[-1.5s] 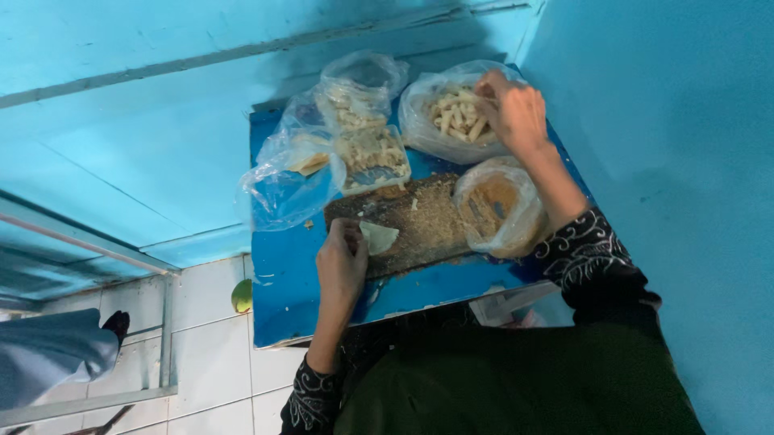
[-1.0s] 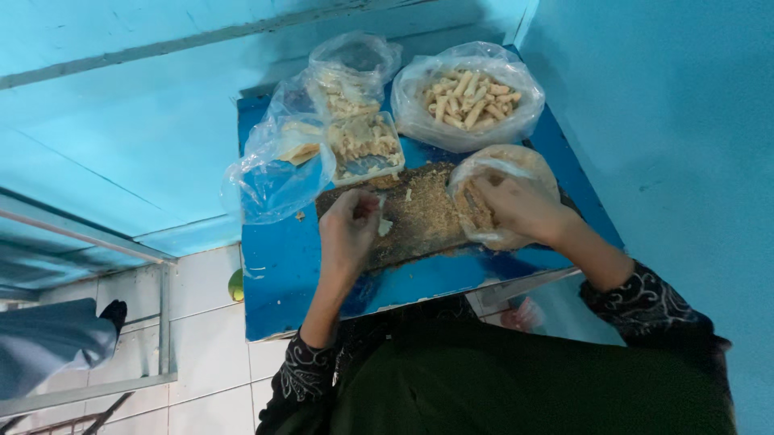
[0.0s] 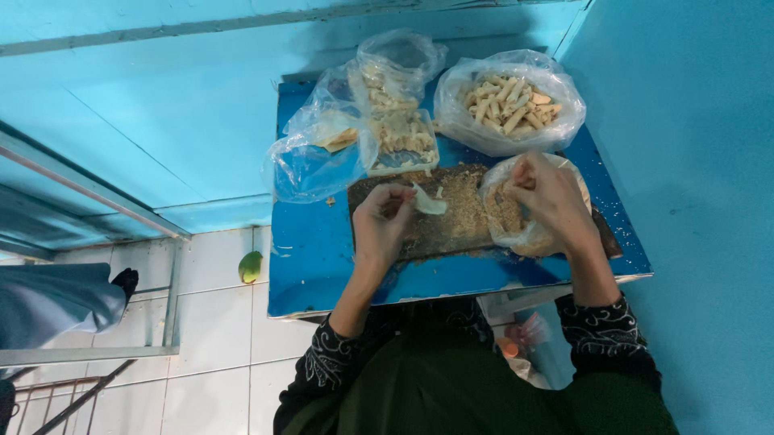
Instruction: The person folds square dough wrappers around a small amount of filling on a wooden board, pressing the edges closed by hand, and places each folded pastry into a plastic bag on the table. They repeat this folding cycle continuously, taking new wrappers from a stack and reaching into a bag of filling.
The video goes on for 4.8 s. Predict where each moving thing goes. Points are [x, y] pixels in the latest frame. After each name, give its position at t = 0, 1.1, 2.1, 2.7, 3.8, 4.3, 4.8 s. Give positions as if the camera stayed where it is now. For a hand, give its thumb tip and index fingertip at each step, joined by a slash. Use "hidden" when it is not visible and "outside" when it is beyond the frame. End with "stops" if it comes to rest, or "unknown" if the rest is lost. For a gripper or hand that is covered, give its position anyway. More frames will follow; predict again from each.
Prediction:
pale dough wrapper: [428, 202] [397, 231] [390, 229] [386, 225] [389, 228] [390, 229] [389, 222]
left hand: [409, 201]/[408, 192] [379, 241]/[377, 230] [383, 251]/[384, 241] [381, 234]/[374, 231] [384, 241]/[379, 234] [385, 237]/[380, 232] [367, 236]/[362, 220]
right hand: [507, 189]/[521, 178] [416, 233]/[425, 225] [402, 243]/[403, 233] [395, 234]/[404, 224] [399, 238]/[404, 230] [396, 232]/[403, 226] [385, 210]/[397, 203]

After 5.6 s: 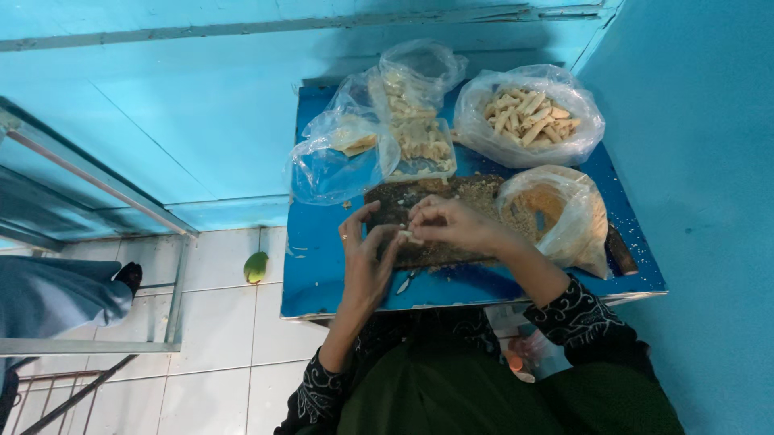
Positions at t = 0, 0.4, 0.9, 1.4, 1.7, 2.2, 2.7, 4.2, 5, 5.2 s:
pale dough wrapper: [410, 236] [403, 234] [543, 101] hidden hidden hidden hidden hidden hidden hidden
stack of dough wrappers: [358, 143] [358, 143] [358, 143] [358, 143] [351, 134] [340, 121] [374, 130] [414, 212] [421, 230] [417, 234]
clear plastic wrapper bag: [342, 152] [342, 152] [342, 152] [334, 139] [340, 128] [348, 116] [351, 114] [341, 104] stops
left hand: [404, 241]/[401, 230] [401, 240]/[394, 232] [381, 245]/[372, 228] [367, 236]/[360, 221] [370, 237]/[363, 223] [350, 184]/[293, 157] [345, 139]/[335, 128] [392, 228]/[411, 216] [412, 235]/[420, 222] [407, 237]/[415, 225]
right hand: [417, 234]/[412, 233] [409, 238]/[405, 217] [531, 105]/[533, 88] [365, 158]/[355, 153] [344, 128]/[343, 129] [341, 109]/[350, 99] [368, 119]/[373, 125] [420, 236]/[423, 211] [436, 235]/[437, 218] [433, 225]/[432, 209]

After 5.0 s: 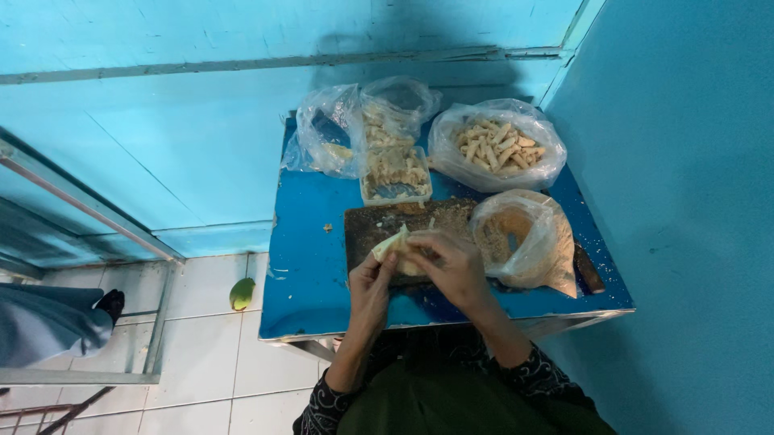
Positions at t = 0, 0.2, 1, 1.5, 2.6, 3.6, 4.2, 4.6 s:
stack of dough wrappers: [400, 251] [395, 256] [338, 268] [318, 267] stops
pale dough wrapper: hidden hidden [416, 233] [384, 257] stops
left hand: [393, 257]/[401, 245] [388, 259]/[396, 248] [335, 271]/[320, 247] [386, 283]/[387, 262] [393, 272]/[390, 257] [406, 279]/[389, 261] [365, 269]/[356, 259] [367, 267]/[361, 266]
right hand: [415, 257]/[416, 240] [412, 246]/[411, 231] [422, 231]/[417, 224] [428, 240]/[406, 240] [405, 215]/[404, 205] [443, 236]/[430, 217] [504, 264]/[493, 227] [505, 251]/[508, 226]

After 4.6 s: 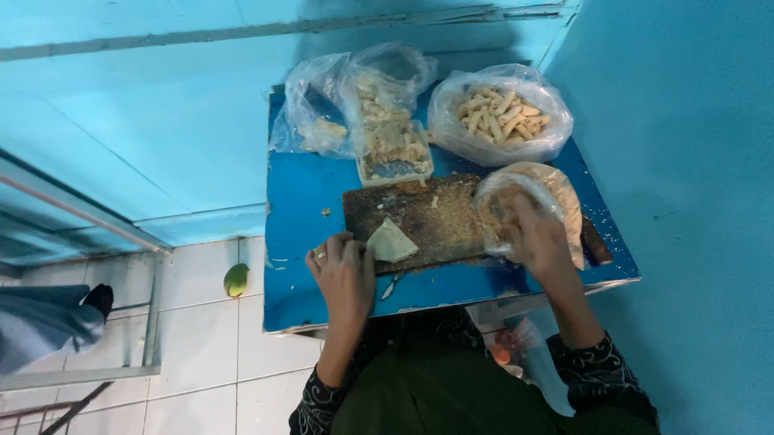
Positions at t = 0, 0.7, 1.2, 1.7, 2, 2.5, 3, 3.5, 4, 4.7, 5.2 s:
left hand: [368, 250]/[361, 249] [375, 250]/[368, 247] [384, 249]/[380, 238] [383, 247]/[379, 238] [382, 250]/[379, 242] [376, 254]/[377, 247] [383, 245]/[377, 242] [378, 250]/[374, 246] [379, 241]/[376, 237] [382, 249]/[376, 244] [379, 240]/[374, 235]
right hand: [507, 225]/[510, 200] [420, 245]/[416, 234] [412, 250]/[410, 238] [412, 244]/[414, 237] [410, 243]/[406, 232] [400, 251]/[398, 240] [400, 247]/[408, 239] [399, 248]/[402, 241] [398, 239]/[401, 234] stops

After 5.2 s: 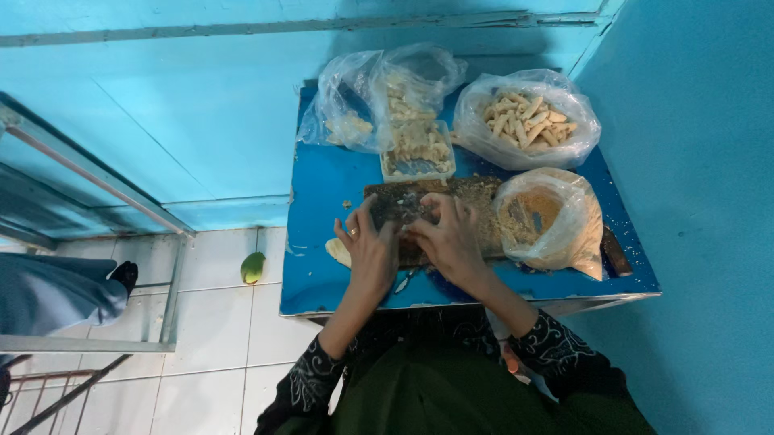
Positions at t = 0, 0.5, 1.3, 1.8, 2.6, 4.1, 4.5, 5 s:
stack of dough wrappers: [340, 250] [340, 250] [340, 250] [340, 250] [356, 249] [349, 247] stops
pale dough wrapper: [403, 233] [406, 232] [405, 247] [407, 250] hidden hidden hidden hidden
pale dough wrapper: hidden hidden hidden hidden hidden [401, 225] [408, 234] [356, 237]
left hand: [396, 237]/[391, 230] [392, 231]/[390, 223] [400, 250]/[396, 245] [387, 242]/[386, 234] [330, 241]/[329, 231] [393, 235]/[405, 228] [399, 236]/[403, 233] [337, 236]/[341, 233]
right hand: [411, 238]/[413, 231] [413, 228]/[415, 221] [415, 250]/[421, 243] [418, 253]/[423, 244] [388, 253]/[380, 239] [416, 236]/[413, 228] [428, 231]/[418, 226] [414, 244]/[407, 237]

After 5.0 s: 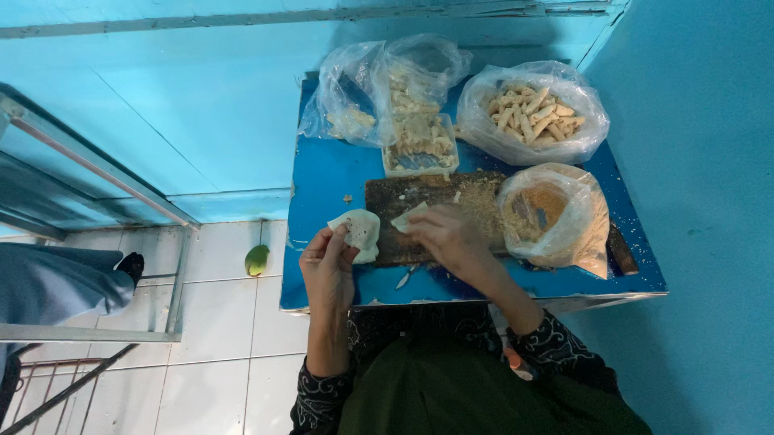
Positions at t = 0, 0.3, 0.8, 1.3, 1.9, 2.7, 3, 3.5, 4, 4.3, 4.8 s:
pale dough wrapper: [357, 232] [392, 234] [418, 232] stops
left hand: [339, 231]/[343, 228] [373, 238]/[379, 235] [411, 237]/[408, 229] [428, 248]/[424, 231] [432, 252]/[425, 234] [436, 253]/[424, 233] [434, 254]/[423, 233] [414, 249]/[406, 232] [396, 246]/[384, 233] [401, 245]/[393, 243] [405, 248]/[402, 243]
right hand: [416, 239]/[409, 232] [427, 234]/[420, 202] [428, 233]/[433, 202] [471, 175]/[453, 151] [454, 163]/[451, 157] [457, 172]/[441, 146] [472, 184]/[467, 174] [515, 236]/[502, 193] [514, 234]/[514, 208] [492, 221]/[503, 200] [439, 243]/[436, 225]

